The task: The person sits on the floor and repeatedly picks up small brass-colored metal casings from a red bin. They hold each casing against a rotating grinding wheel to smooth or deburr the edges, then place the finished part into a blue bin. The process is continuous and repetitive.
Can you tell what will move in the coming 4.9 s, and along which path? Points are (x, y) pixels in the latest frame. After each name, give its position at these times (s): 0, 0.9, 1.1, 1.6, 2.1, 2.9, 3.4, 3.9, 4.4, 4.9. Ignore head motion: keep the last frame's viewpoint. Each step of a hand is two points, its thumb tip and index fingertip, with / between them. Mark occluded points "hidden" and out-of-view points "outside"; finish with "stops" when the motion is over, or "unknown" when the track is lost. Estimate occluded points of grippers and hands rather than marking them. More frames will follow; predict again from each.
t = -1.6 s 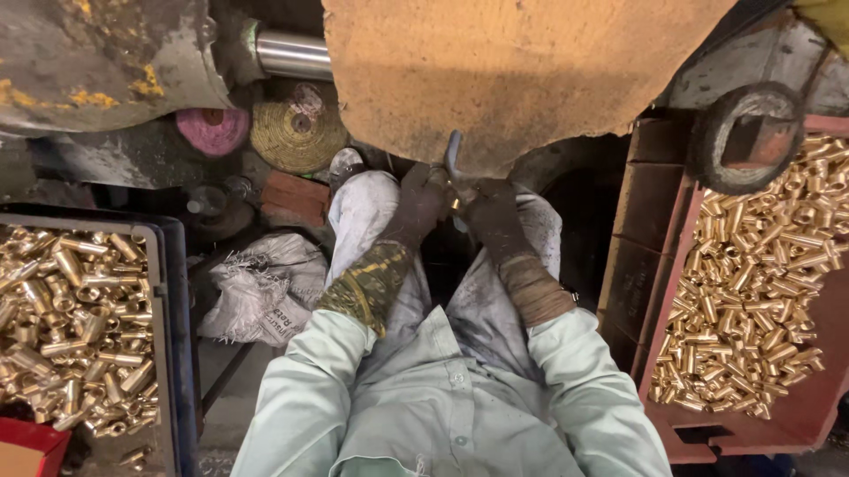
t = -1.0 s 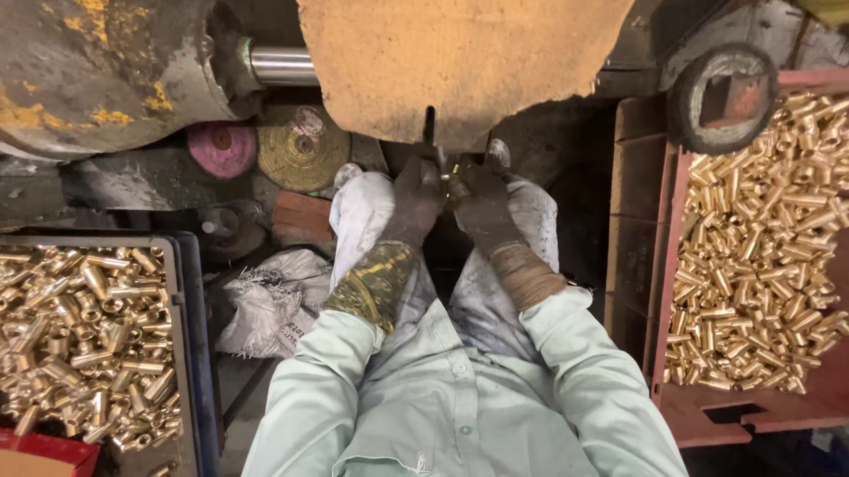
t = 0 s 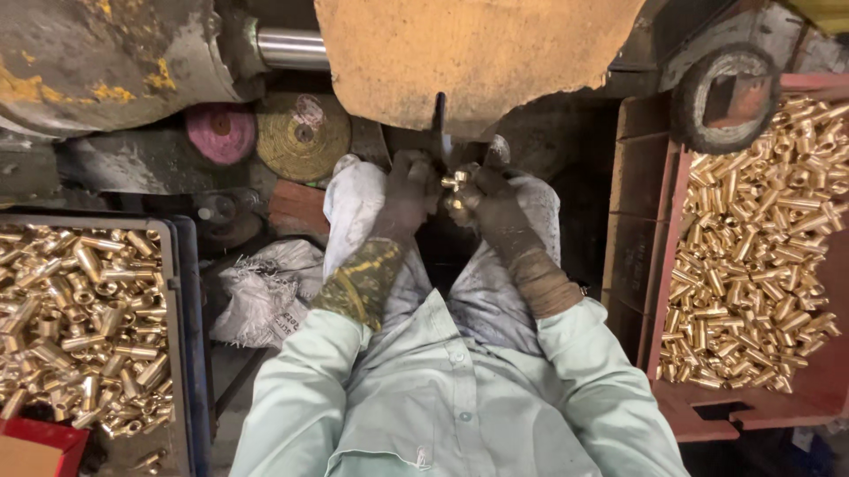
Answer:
brass tee fitting: (454, 180) (457, 180) (452, 174) (450, 186) (464, 196) (447, 171) (451, 177) (456, 172) (427, 251) (453, 217)
reddish-brown polishing compound block: (738, 99) (738, 99) (738, 99) (738, 99) (738, 99) (738, 99) (738, 99) (738, 99) (736, 99) (497, 193)
left hand: (425, 163)/(429, 165) (439, 161)/(442, 164) (432, 159)/(441, 166) (443, 174)/(444, 176) (443, 192)/(443, 192) (430, 151)/(438, 143) (447, 180)/(444, 164) (453, 159)/(449, 147) (407, 257)/(415, 242) (432, 219)/(438, 208)
right hand: (460, 190)/(461, 175) (454, 191)/(452, 174) (454, 175)/(445, 175) (466, 204)/(472, 201) (466, 206)/(465, 195) (466, 177)/(468, 177) (468, 189)/(471, 193) (468, 165)/(461, 177) (708, 102)/(788, 73) (485, 212)/(516, 163)

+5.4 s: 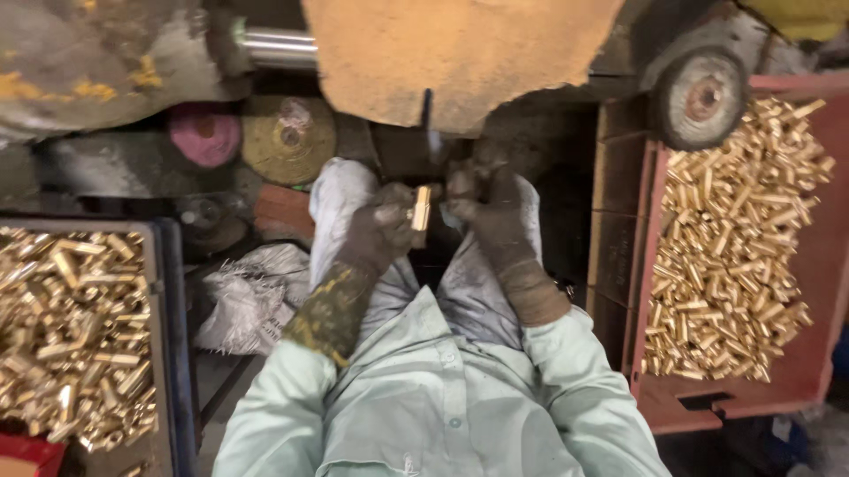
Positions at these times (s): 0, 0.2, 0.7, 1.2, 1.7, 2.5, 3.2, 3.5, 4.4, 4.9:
brass tee fitting: (421, 208) (411, 225) (464, 231) (432, 176) (440, 164) (430, 173) (438, 211) (440, 178) (440, 173) (443, 167)
reddish-brown polishing compound block: (462, 182) (637, 109) (696, 91) stops
left hand: (396, 208)/(409, 198) (391, 225)/(401, 219) (466, 239)/(451, 221) (416, 147)/(417, 141) (424, 152)/(428, 144) (427, 167)/(424, 157) (419, 168)/(427, 179) (419, 160)/(439, 165) (422, 154)/(437, 166) (420, 140)/(445, 145)
right hand: (453, 187)/(468, 174) (620, 104)/(667, 79) (494, 222)/(478, 208) (447, 185)/(444, 177) (457, 176)/(452, 177) (443, 194)/(435, 198) (454, 220)/(446, 200) (449, 187)/(442, 170) (462, 184)/(452, 174) (455, 156)/(448, 162)

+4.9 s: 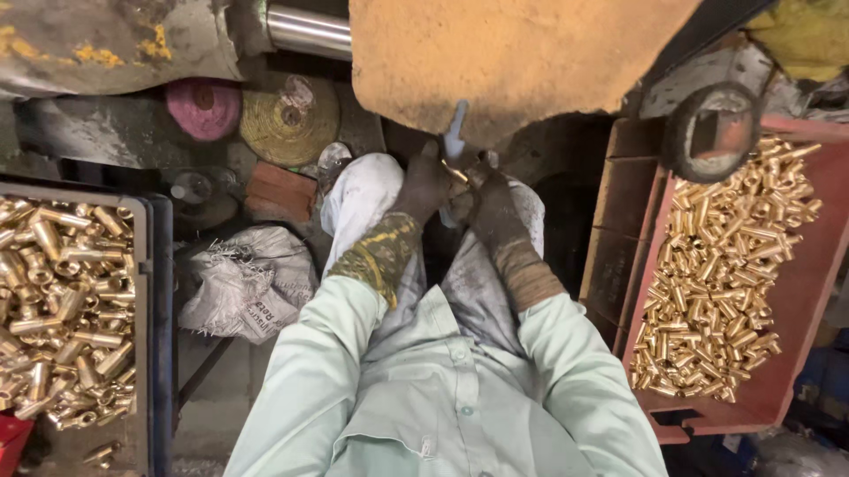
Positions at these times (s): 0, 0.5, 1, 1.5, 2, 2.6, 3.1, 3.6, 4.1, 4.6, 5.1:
brass tee fitting: (455, 172) (453, 254) (452, 170) (446, 178) (445, 178) (437, 170) (447, 234) (456, 232) (449, 173) (442, 170) (452, 171)
left hand: (433, 140)/(459, 149) (448, 252)/(451, 238) (437, 150)/(441, 155) (434, 157)/(439, 160) (432, 157)/(434, 162) (437, 180)/(437, 165) (428, 207)/(426, 201) (435, 232)/(436, 214) (434, 152)/(436, 155) (434, 150)/(438, 156) (436, 145)/(433, 142)
right hand: (470, 164)/(461, 168) (430, 288)/(440, 227) (433, 184)/(442, 176) (431, 186)/(440, 183) (442, 173)/(445, 168) (428, 178)/(432, 179) (463, 239)/(441, 237) (450, 255)/(462, 206) (448, 181)/(450, 166) (449, 172)/(445, 177) (441, 176)/(460, 168)

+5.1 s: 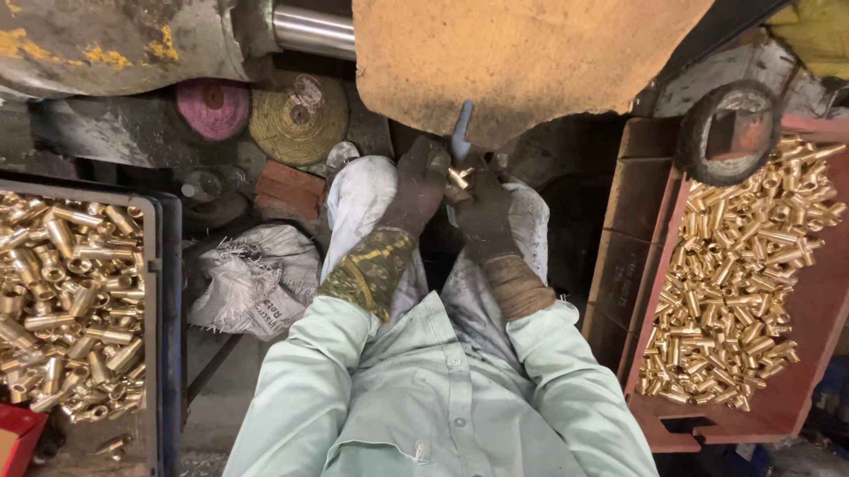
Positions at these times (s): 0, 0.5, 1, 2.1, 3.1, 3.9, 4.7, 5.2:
brass tee fitting: (459, 178) (454, 172) (454, 186) (183, 282) hidden hidden hidden hidden
reddish-brown polishing compound block: (738, 134) (738, 134) (738, 134) (738, 134) (738, 134) (460, 218) (591, 173) (734, 170)
left hand: (444, 152)/(441, 150) (445, 155)/(449, 142) (441, 184)/(448, 181) (162, 305)/(150, 294) (153, 291)/(133, 292) (442, 223)/(447, 222) (425, 258)/(433, 229) (332, 230)/(317, 197)
right hand: (448, 182)/(466, 175) (452, 176)/(455, 182) (461, 199)/(463, 200) (308, 290)/(293, 239) (715, 184)/(774, 157) (444, 232)/(480, 178) (579, 181)/(643, 155) (746, 249)/(770, 227)

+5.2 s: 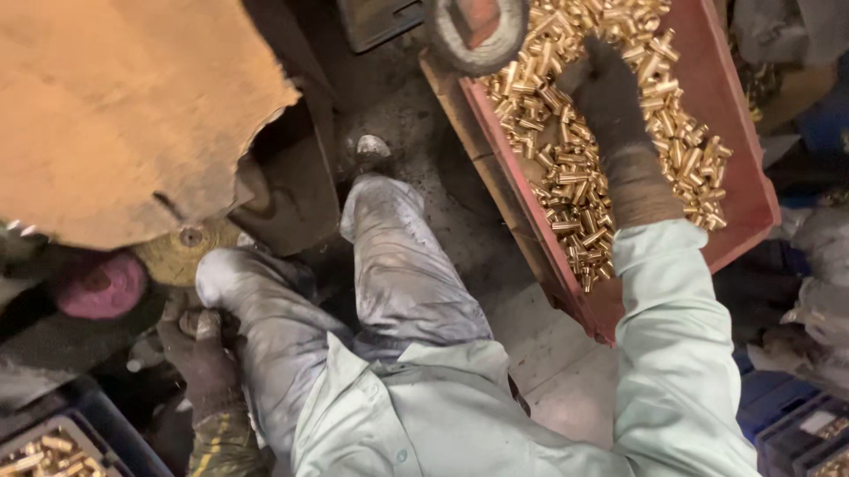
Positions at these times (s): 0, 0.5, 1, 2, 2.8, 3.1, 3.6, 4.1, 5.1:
brass tee fitting: hidden hidden (508, 193) (295, 221) (329, 227) (303, 213) (307, 233) (315, 226) (311, 216)
left hand: (210, 315)/(182, 298) (215, 303)/(199, 293) (276, 297)/(271, 271) (283, 226)/(289, 227) (333, 230)/(289, 194) (288, 218)/(299, 211) (287, 220)/(294, 221) (297, 216)/(303, 220) (326, 211)/(322, 211)
right hand: (572, 74)/(578, 40) (534, 160)/(532, 125) (513, 192)/(530, 158) (290, 231)/(278, 203) (344, 218)/(339, 206) (299, 222)/(299, 215) (297, 224)/(295, 223) (325, 222)/(313, 211) (293, 233)/(298, 231)

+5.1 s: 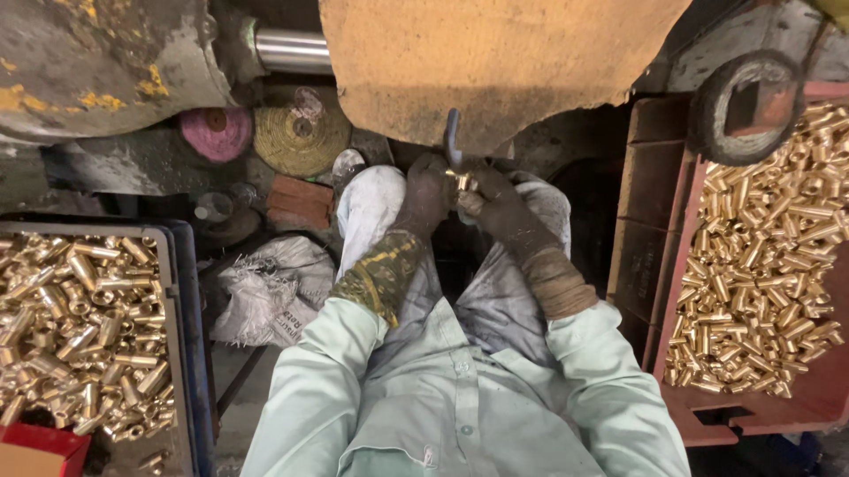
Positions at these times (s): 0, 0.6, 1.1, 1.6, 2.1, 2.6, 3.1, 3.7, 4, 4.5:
brass tee fitting: (459, 179) (460, 193) (460, 193) (464, 177) (458, 192) (457, 216) (448, 257) (432, 199) (438, 201) (451, 245)
reddish-brown polishing compound block: (757, 109) (757, 109) (757, 109) (757, 109) (757, 109) (757, 109) (761, 108) (456, 175) (459, 168) (768, 109)
left hand: (460, 178)/(457, 177) (441, 169)/(449, 176) (462, 188)/(447, 181) (439, 159)/(448, 165) (451, 198)/(447, 177) (446, 224)/(444, 218) (431, 256)/(439, 252) (411, 207)/(422, 203) (418, 206)/(426, 202) (432, 249)/(443, 232)
right hand: (456, 191)/(454, 189) (477, 199)/(473, 191) (479, 206)/(479, 200) (459, 183)/(458, 165) (471, 208)/(468, 207) (475, 216)/(468, 222) (726, 112)/(809, 69) (442, 189)/(462, 159) (446, 182)/(467, 152) (730, 102)/(811, 77)

